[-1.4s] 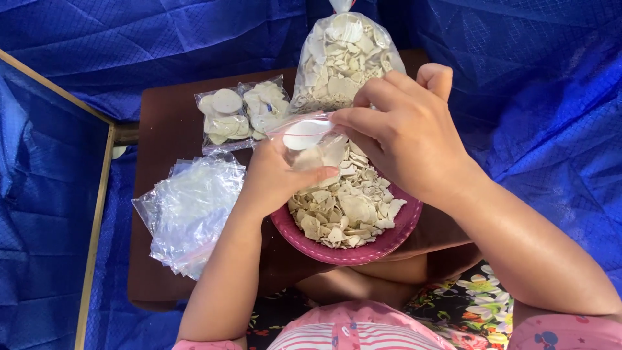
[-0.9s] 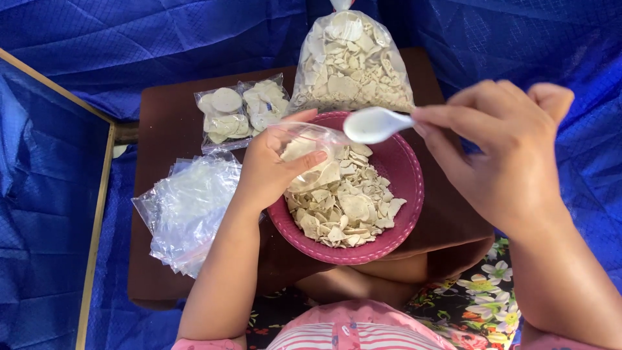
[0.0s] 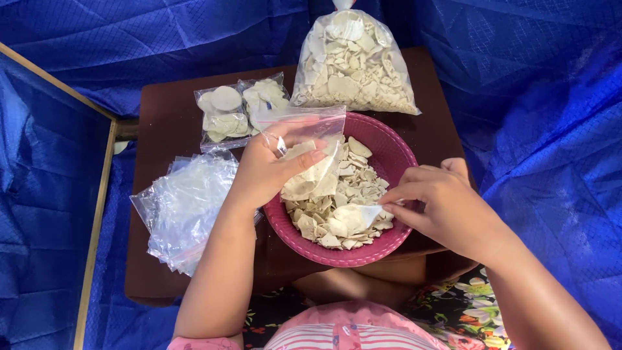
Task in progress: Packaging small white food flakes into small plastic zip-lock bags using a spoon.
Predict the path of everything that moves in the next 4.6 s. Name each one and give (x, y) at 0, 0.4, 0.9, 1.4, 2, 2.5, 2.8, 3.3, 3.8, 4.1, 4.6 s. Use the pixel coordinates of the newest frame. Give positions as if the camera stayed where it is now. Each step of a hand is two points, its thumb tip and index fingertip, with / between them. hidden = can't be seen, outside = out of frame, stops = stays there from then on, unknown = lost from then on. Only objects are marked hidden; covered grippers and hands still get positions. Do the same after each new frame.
white plastic spoon: (374, 210) (392, 194) (383, 95) (339, 103) (337, 113) (333, 124) (333, 111) (334, 122) (304, 140) (326, 142) (307, 149)
small clear zip-lock bag of flakes: (308, 156) (307, 158) (308, 165) (309, 166) stops
spoonful of white flakes: (350, 219) (365, 200) (345, 103) (303, 123) (316, 133) (319, 140) (316, 138) hidden hidden hidden hidden
left hand: (317, 161)/(317, 121) (301, 136)/(315, 134) (309, 150)/(296, 110) (309, 154)/(295, 115) (308, 152)/(298, 125) (311, 152)/(301, 129) (312, 154)/(302, 128) (313, 157)/(301, 130) (316, 162)/(302, 129) (315, 167)/(310, 129) (281, 134)/(305, 131)
right hand: (391, 211)/(386, 210) (406, 193)/(402, 190) (406, 98)/(398, 79) (362, 105)/(355, 103) (364, 110)/(351, 100) (360, 117)/(339, 115) (365, 101)/(348, 95) (365, 107)/(347, 104) (325, 130)/(318, 127) (348, 137)/(339, 136) (343, 137)/(329, 135)

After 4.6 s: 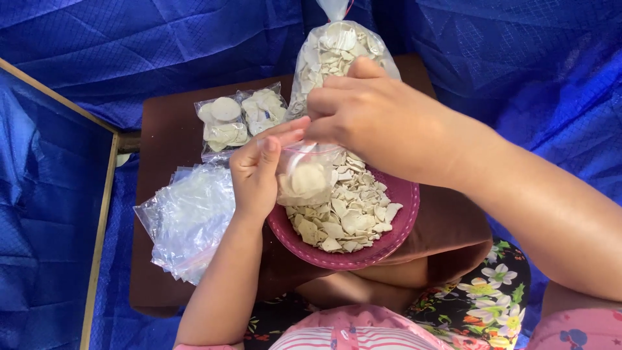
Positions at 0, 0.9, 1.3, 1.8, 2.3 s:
white plastic spoon: (302, 154) (327, 137) (309, 159) (310, 157) (340, 108)
small clear zip-lock bag of flakes: (307, 173) (309, 171) (307, 174) (306, 172) (324, 139)
left hand: (277, 139)/(301, 136) (273, 141)/(301, 133) (271, 139)/(300, 131) (262, 134)/(302, 125) (320, 176)/(321, 148)
right hand: (337, 141)/(324, 140) (362, 137)/(346, 119) (341, 156)/(329, 145) (331, 152)/(336, 145) (368, 108)/(370, 95)

